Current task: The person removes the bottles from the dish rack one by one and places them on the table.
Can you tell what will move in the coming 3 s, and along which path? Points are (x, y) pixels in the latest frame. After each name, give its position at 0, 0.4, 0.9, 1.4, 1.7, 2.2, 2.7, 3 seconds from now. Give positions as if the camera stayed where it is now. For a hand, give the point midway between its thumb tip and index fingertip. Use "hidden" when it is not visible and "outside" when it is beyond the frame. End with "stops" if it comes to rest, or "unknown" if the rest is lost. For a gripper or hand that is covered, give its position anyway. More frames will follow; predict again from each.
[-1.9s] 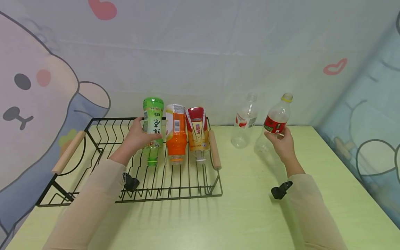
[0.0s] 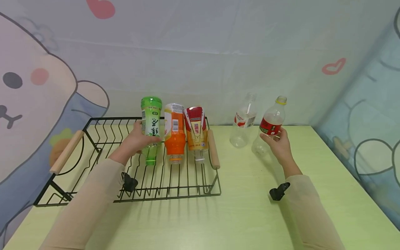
green tea bottle: (151, 128) (150, 126) (150, 123) (152, 119) (152, 118) (154, 116) (160, 116) (165, 116)
left hand: (153, 129) (151, 126) (152, 123) (154, 120) (154, 118) (155, 117) (160, 117) (166, 117)
right hand: (264, 129) (267, 128) (271, 125) (281, 119) (283, 116) (285, 109) (282, 105) (275, 104)

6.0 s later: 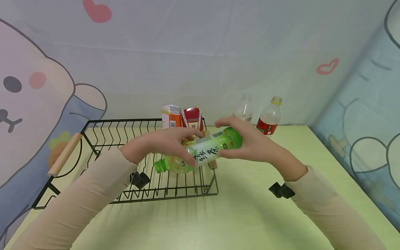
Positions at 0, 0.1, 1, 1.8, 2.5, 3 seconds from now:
green tea bottle: hidden (201, 151) (200, 156) (201, 157) (210, 150) (224, 140)

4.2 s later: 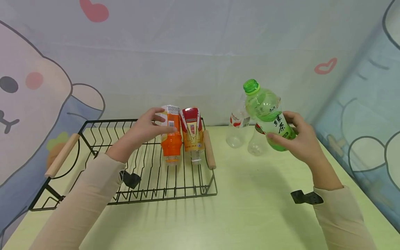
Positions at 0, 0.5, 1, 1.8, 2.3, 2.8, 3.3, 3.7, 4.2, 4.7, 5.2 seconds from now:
green tea bottle: hidden (277, 115) (286, 113) (301, 115) (303, 118) (301, 125) (298, 130) (294, 134) (293, 137) (291, 139) (290, 140)

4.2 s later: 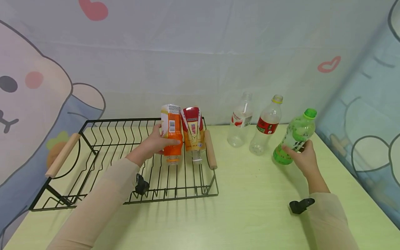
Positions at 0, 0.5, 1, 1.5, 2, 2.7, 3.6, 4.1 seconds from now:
orange and white labeled bottle: (172, 133) (172, 134) (172, 133) (172, 133) (171, 132) (166, 126) (171, 124) (178, 124)
left hand: (172, 132) (172, 131) (171, 132) (172, 132) (171, 131) (166, 125) (170, 123) (176, 123)
right hand: (285, 140) (284, 142) (283, 143) (283, 143) (285, 141) (298, 131) (303, 119) (293, 115)

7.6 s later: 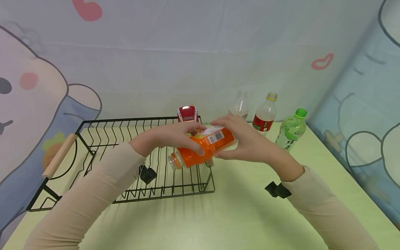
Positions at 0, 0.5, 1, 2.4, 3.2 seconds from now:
orange and white labeled bottle: (203, 146) (204, 148) (204, 150) (207, 148) (211, 145)
right hand: (212, 139) (211, 144) (211, 145) (215, 147) (218, 145)

